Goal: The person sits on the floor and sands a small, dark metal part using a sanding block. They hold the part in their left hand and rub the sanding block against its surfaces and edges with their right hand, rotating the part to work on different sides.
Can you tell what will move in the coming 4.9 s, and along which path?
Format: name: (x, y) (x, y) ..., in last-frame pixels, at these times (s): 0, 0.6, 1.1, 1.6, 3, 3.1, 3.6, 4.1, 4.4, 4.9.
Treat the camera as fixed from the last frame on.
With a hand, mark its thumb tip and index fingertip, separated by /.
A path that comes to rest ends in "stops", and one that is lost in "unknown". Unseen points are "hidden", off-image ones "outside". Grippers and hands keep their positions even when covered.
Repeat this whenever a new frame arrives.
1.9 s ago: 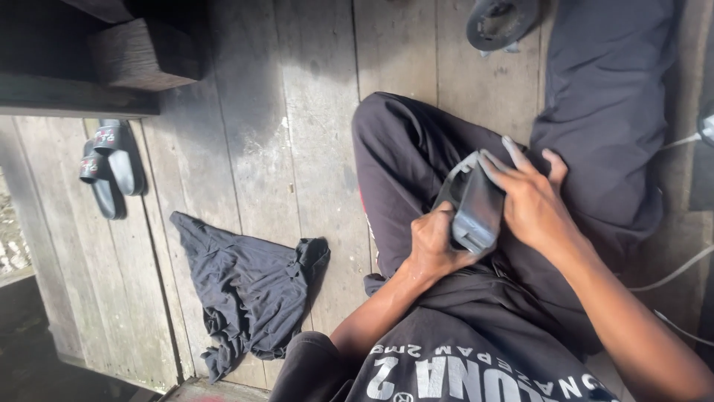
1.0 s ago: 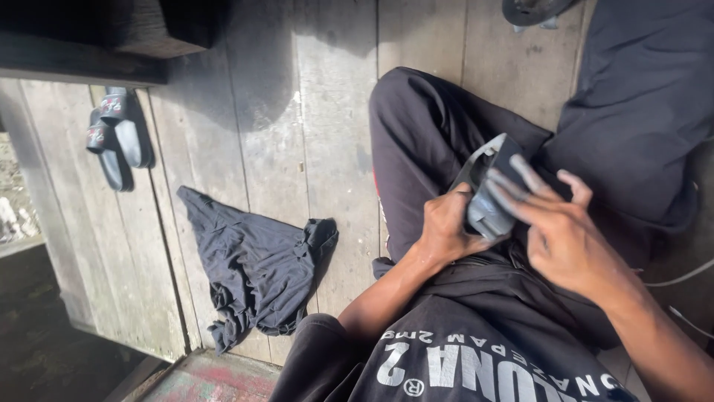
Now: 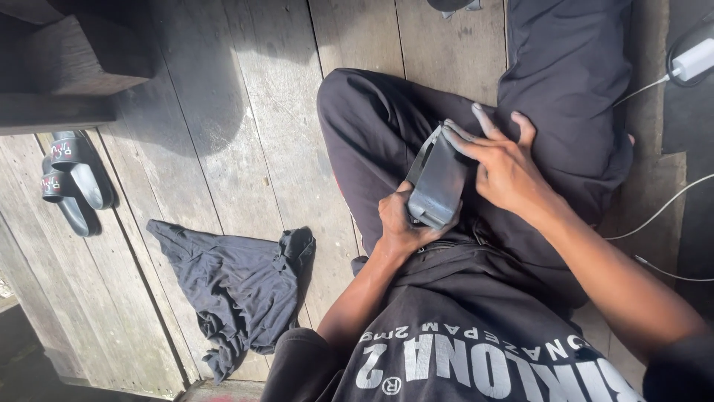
dark grey metal housing: (438, 176) (416, 183) (432, 197) (425, 162) (392, 164) (389, 164) (404, 155) (407, 170) (408, 173) (407, 167)
small dark sandpaper piece: hidden hidden hidden hidden (422, 164) (418, 156) (418, 146) (427, 146) (442, 158) (462, 164)
left hand: (451, 213)/(414, 200) (414, 244)/(353, 222) (313, 188)/(323, 198) (359, 193)/(326, 163) (433, 211)/(370, 191) (433, 219)/(368, 194) (448, 208)/(392, 185) (419, 182)/(394, 179) (420, 193)/(395, 182) (407, 195)/(385, 186)
right hand: (484, 166)/(443, 141) (511, 124)/(508, 107) outside (709, 207)/(691, 193) (429, 226)/(430, 169) (426, 228)/(427, 168) (430, 196)/(421, 155) (447, 162)/(437, 151) (461, 174)/(454, 169) (463, 169)/(477, 142)

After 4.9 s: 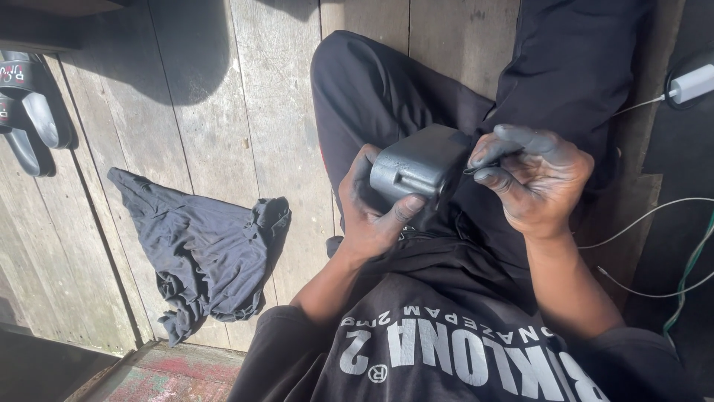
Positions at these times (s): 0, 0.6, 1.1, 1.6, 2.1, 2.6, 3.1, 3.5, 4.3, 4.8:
small dark sandpaper piece: (475, 170) (450, 173) (449, 171) (446, 161) (446, 158) (447, 163) (446, 169) (446, 171) (446, 163) (447, 165)
left hand: (418, 198)/(392, 182) (429, 183)/(399, 176) (431, 186)/(403, 178) (428, 183)/(400, 175) (427, 183)/(402, 176) (427, 184)/(401, 175) (426, 188)/(401, 178) stops
right hand: (475, 176)/(494, 149) (457, 159)/(457, 162) (458, 154)/(453, 164) (453, 150)/(448, 164) (457, 145)/(449, 162) (459, 142)/(450, 160) (459, 146)/(449, 165) (461, 149)/(450, 167) stops

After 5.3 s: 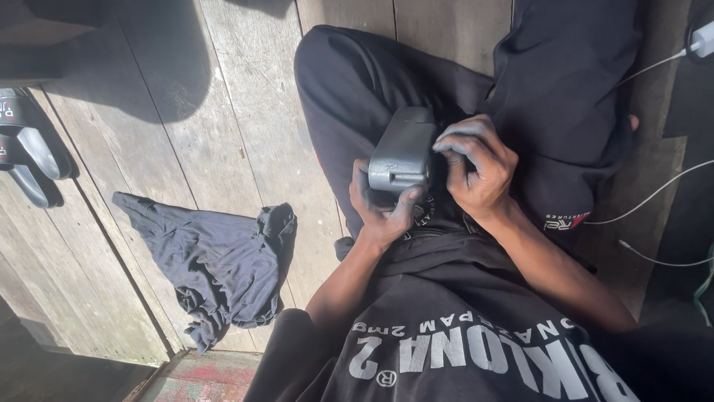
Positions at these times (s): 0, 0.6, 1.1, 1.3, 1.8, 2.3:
small dark sandpaper piece: (435, 151) (478, 120) (431, 149) (435, 135) (437, 155) (440, 143)
left hand: (415, 185)/(387, 176) (404, 176)/(383, 173) (390, 175)/(377, 178) (394, 174)/(379, 179) (404, 179)/(385, 181) (412, 183)/(389, 183)
right hand: (442, 134)/(434, 151) (482, 118)/(480, 113) (433, 139)/(433, 140) (438, 131)/(436, 139) (444, 137)/(440, 146) (449, 136)/(442, 149)

